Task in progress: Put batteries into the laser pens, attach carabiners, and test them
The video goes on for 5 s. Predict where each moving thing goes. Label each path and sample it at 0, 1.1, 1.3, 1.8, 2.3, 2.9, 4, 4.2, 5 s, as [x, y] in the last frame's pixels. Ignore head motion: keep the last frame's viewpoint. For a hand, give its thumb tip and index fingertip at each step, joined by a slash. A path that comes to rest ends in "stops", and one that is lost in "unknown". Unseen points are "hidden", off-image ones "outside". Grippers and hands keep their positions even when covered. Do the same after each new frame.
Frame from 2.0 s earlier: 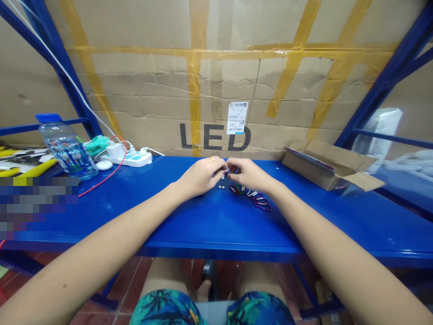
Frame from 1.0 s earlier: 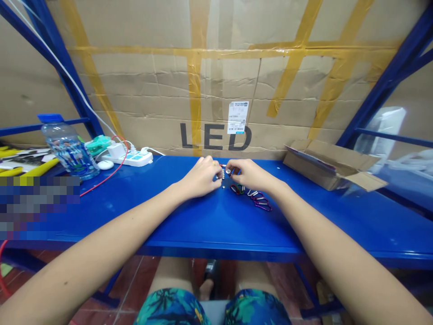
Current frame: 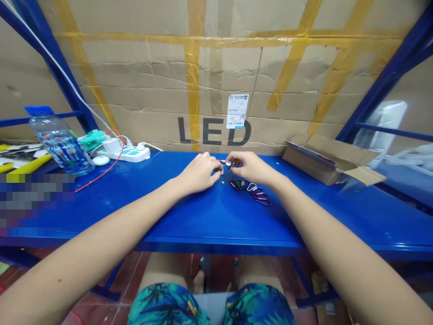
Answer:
red laser pen: [232, 163] [232, 166] [232, 166] [223, 159] [203, 145] [216, 157] [217, 165] [218, 164] [219, 167]
silver end cap with chain: hidden hidden hidden hidden [210, 177] [224, 158] [224, 164] [225, 163] [225, 167]
silver button battery: [223, 182] [226, 166] [226, 166] hidden hidden hidden hidden hidden hidden
left hand: [221, 172]/[221, 173] [224, 165]/[225, 165] [224, 166]/[226, 167] [224, 164]/[221, 160] [202, 143]/[209, 139] [220, 159]/[222, 157] [220, 166]/[219, 168] [223, 165]/[219, 166] [224, 169]/[221, 170]
right hand: [234, 169]/[227, 167] [232, 172]/[227, 172] [231, 173]/[226, 172] [223, 168]/[221, 166] [210, 176]/[209, 178] [226, 155]/[229, 155] [220, 163]/[226, 166] [220, 162]/[227, 165] [224, 167]/[232, 175]

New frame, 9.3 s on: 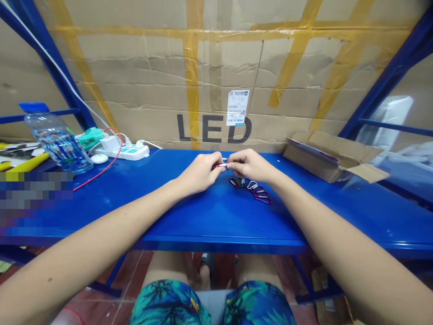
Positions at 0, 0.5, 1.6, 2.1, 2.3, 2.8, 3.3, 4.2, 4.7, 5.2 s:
left hand: [223, 168]/[220, 170] [223, 166]/[222, 172] [223, 168]/[222, 171] [225, 166]/[224, 171] [224, 158]/[228, 161] [226, 167]/[224, 170] [220, 157]/[217, 159] [222, 163]/[221, 167] [221, 161]/[212, 165] [221, 162]/[220, 163]
right hand: [226, 166]/[233, 173] [225, 167]/[233, 172] [225, 167]/[234, 173] [228, 165]/[234, 170] [228, 161]/[237, 168] [227, 166]/[237, 172] [224, 162]/[234, 169] [226, 166]/[228, 165] stops

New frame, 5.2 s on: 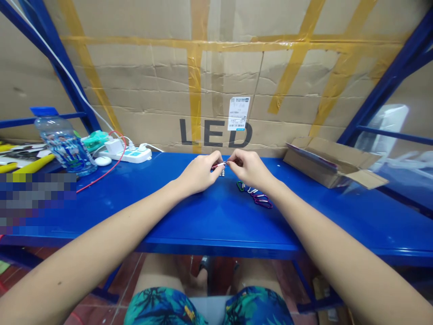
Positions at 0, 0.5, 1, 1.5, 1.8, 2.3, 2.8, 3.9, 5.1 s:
left hand: [223, 167]/[222, 168] [215, 161]/[216, 160] [221, 165]/[226, 164] [196, 130]/[220, 145] [196, 131]/[219, 146] [196, 132]/[218, 148] [198, 133]/[219, 148] stops
right hand: [229, 163]/[231, 167] [237, 156]/[237, 159] [226, 168]/[228, 176] [225, 168]/[229, 176] [224, 171]/[229, 179] [225, 171]/[225, 178] [226, 172]/[230, 180] [225, 168]/[227, 176] [230, 163]/[229, 165]

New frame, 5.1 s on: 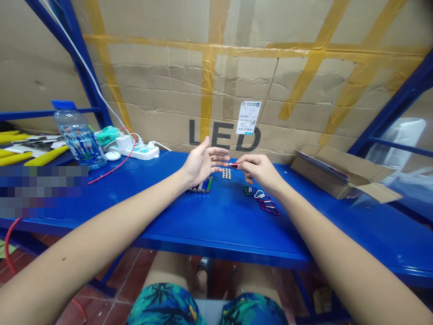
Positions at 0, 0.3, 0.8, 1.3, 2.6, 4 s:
red laser pen: [234, 165] [236, 165] [237, 166] [235, 159] [225, 165] [229, 164]
left hand: [210, 135]/[229, 152] [212, 137]/[230, 154] [207, 133]/[226, 151] [202, 137]/[210, 148] [200, 143]/[205, 149] [215, 176]/[219, 178]
right hand: [238, 166]/[237, 168] [240, 165]/[239, 167] [240, 165]/[237, 167] [235, 160]/[234, 160] [228, 164]/[225, 163] [221, 191]/[222, 193]

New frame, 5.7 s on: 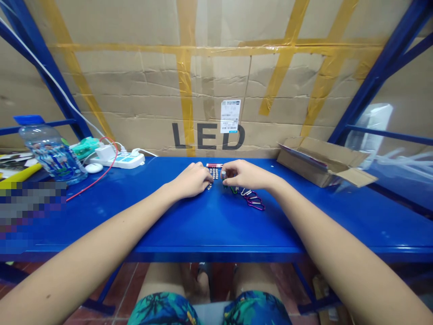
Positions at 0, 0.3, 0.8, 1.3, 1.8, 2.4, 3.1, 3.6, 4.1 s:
silver button battery: [210, 184] [209, 185] [218, 178] hidden hidden hidden hidden hidden hidden
silver button battery: [208, 188] [208, 188] [208, 188] [208, 188] [214, 187] [219, 179] hidden hidden hidden
silver button battery: hidden hidden hidden hidden hidden hidden [208, 188] [208, 187] [218, 174]

